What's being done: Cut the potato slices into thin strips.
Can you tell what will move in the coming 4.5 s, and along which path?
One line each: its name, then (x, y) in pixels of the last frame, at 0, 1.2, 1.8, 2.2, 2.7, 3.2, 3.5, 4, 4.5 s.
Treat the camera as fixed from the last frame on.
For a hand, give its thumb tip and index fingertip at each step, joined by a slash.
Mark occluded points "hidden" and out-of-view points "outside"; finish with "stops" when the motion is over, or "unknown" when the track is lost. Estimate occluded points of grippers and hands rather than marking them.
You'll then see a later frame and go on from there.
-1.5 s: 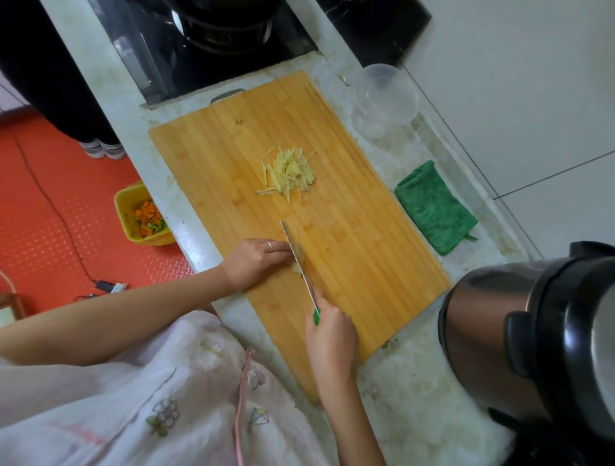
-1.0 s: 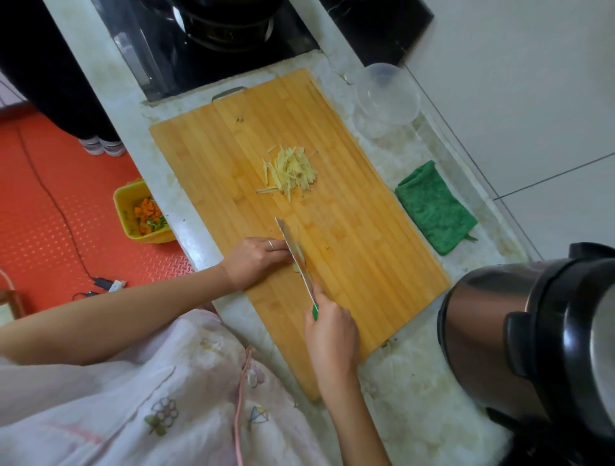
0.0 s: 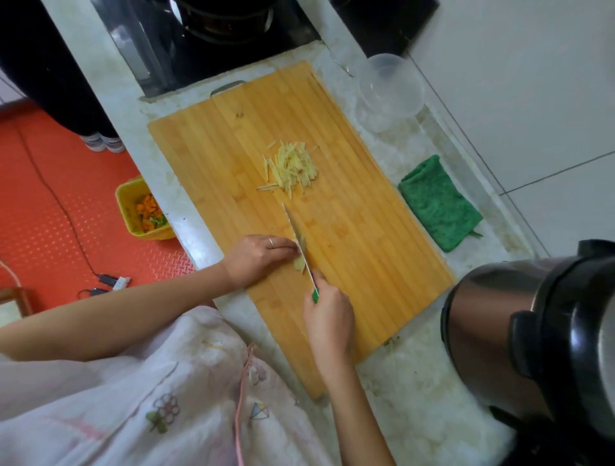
green-handled kitchen knife: (304, 257) (305, 264) (303, 271) (301, 262) stops
right hand: (313, 288)/(316, 259) (319, 294)/(321, 266) (316, 301)/(321, 273) (313, 292)/(315, 265) (317, 292)/(316, 265) (316, 291)/(316, 262) (312, 290)/(313, 263) (312, 290)/(313, 266) (311, 294)/(311, 268)

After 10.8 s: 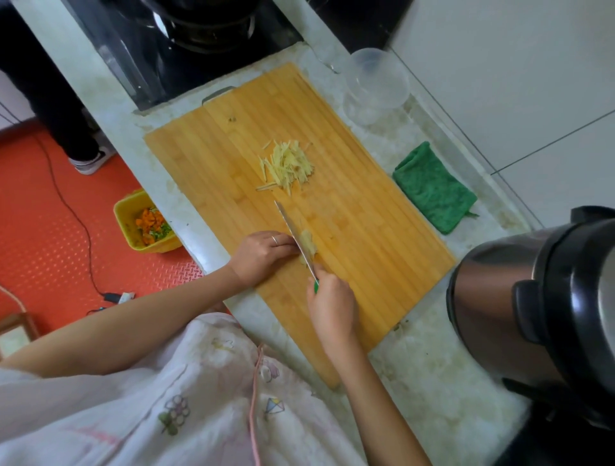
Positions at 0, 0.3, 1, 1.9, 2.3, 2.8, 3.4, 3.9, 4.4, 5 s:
green-handled kitchen knife: (301, 247) (303, 257) (305, 258) (305, 257) (305, 256) (315, 249) (321, 234) (334, 261) (355, 264) (373, 275)
small bunch of potato strips: hidden hidden hidden hidden hidden hidden (318, 210) (331, 225) (315, 209) hidden
left hand: (296, 244)/(297, 244) (297, 244)/(297, 245) (294, 246)/(297, 246) (295, 245)/(297, 246) (295, 245)/(298, 246) (298, 247)/(298, 248) (275, 223)/(277, 222) (334, 238)/(342, 234) (311, 190)/(323, 197) (302, 188)/(311, 193)
right hand: (314, 278)/(311, 262) (318, 288)/(315, 266) (317, 290)/(317, 267) (319, 290)/(317, 264) (321, 289)/(318, 267) (331, 275)/(325, 277) (348, 255)/(337, 225) (380, 280)/(358, 253) (371, 305)/(376, 278) (369, 301)/(376, 285)

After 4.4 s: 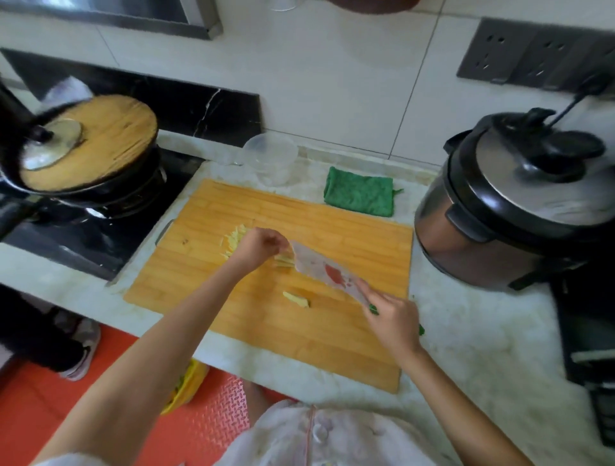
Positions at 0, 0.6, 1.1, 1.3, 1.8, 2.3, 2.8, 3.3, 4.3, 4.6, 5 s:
green-handled kitchen knife: (336, 277) (355, 276) (307, 299) (314, 295) (321, 294) (303, 308) (304, 305) (306, 297) (303, 301) stops
left hand: (272, 249)/(283, 249) (265, 253)/(274, 252) (268, 304)/(277, 302) (251, 293)/(259, 296) (260, 300)/(268, 291) (284, 330)/(290, 309) (286, 330)/(290, 307) (287, 329)/(295, 305) (287, 327)/(292, 308) stops
right hand: (369, 299)/(357, 276) (367, 297)/(364, 282) (327, 313)/(321, 292) (331, 312)/(325, 293) (336, 309)/(329, 296) (324, 319)/(317, 303) (323, 316)/(317, 302) (327, 302)/(320, 293) (323, 309)/(316, 300) stops

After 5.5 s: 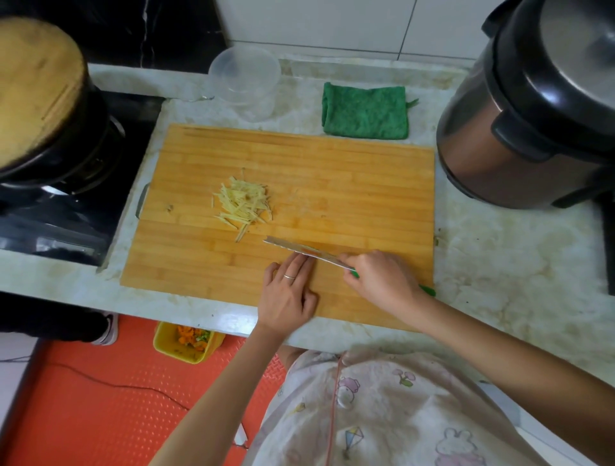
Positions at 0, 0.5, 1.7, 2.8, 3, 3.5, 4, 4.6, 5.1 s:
green-handled kitchen knife: (320, 256) (319, 255) (318, 258) (319, 266) (319, 266) (340, 244) (331, 256) (318, 262) (316, 264)
left hand: (309, 289)/(309, 263) (310, 289)/(310, 263) (308, 289)/(309, 266) (308, 285)/(307, 264) (308, 286)/(307, 264) (307, 259)/(313, 250) (289, 269)/(296, 255) (307, 284)/(307, 266) (307, 281)/(306, 265)
right hand: (343, 263)/(333, 250) (343, 259)/(331, 248) (347, 265)/(337, 255) (346, 274)/(335, 258) (345, 278)/(335, 257) (367, 261)/(356, 249) (353, 269)/(341, 262) (351, 283)/(338, 261) (343, 273)/(332, 250)

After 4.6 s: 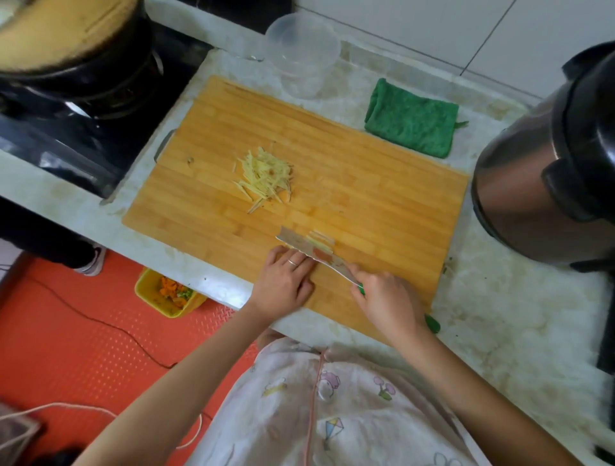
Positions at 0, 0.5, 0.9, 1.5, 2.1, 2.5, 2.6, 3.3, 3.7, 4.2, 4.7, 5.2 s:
green-handled kitchen knife: (325, 258) (323, 258) (319, 258) (314, 255) (320, 261) (319, 261) (313, 256) (387, 228) (367, 242) (359, 245) (354, 197) (343, 189)
potato slices: (319, 246) (319, 245) (319, 245) (319, 245) (319, 245) (318, 244) (318, 244) (294, 228) (281, 219) (276, 210) (303, 212) (305, 202)
left hand: (307, 275)/(311, 257) (309, 273)/(311, 257) (309, 271)/(310, 261) (310, 270)/(310, 258) (311, 268)/(309, 262) (310, 272)/(311, 257) (310, 272)/(312, 257) (324, 238)/(329, 242) (271, 210)/(284, 197) (271, 217)/(274, 201) (305, 224)/(300, 218) (307, 207)/(303, 208)
right hand: (351, 287)/(344, 262) (347, 275)/(342, 249) (344, 274)/(339, 248) (340, 273)/(336, 249) (343, 281)/(341, 255) (344, 278)/(340, 254) (337, 274)/(333, 251) (398, 261)/(401, 284) (381, 273)/(377, 288) (365, 278)/(357, 276) (317, 217)/(307, 205) (305, 194)/(308, 200)

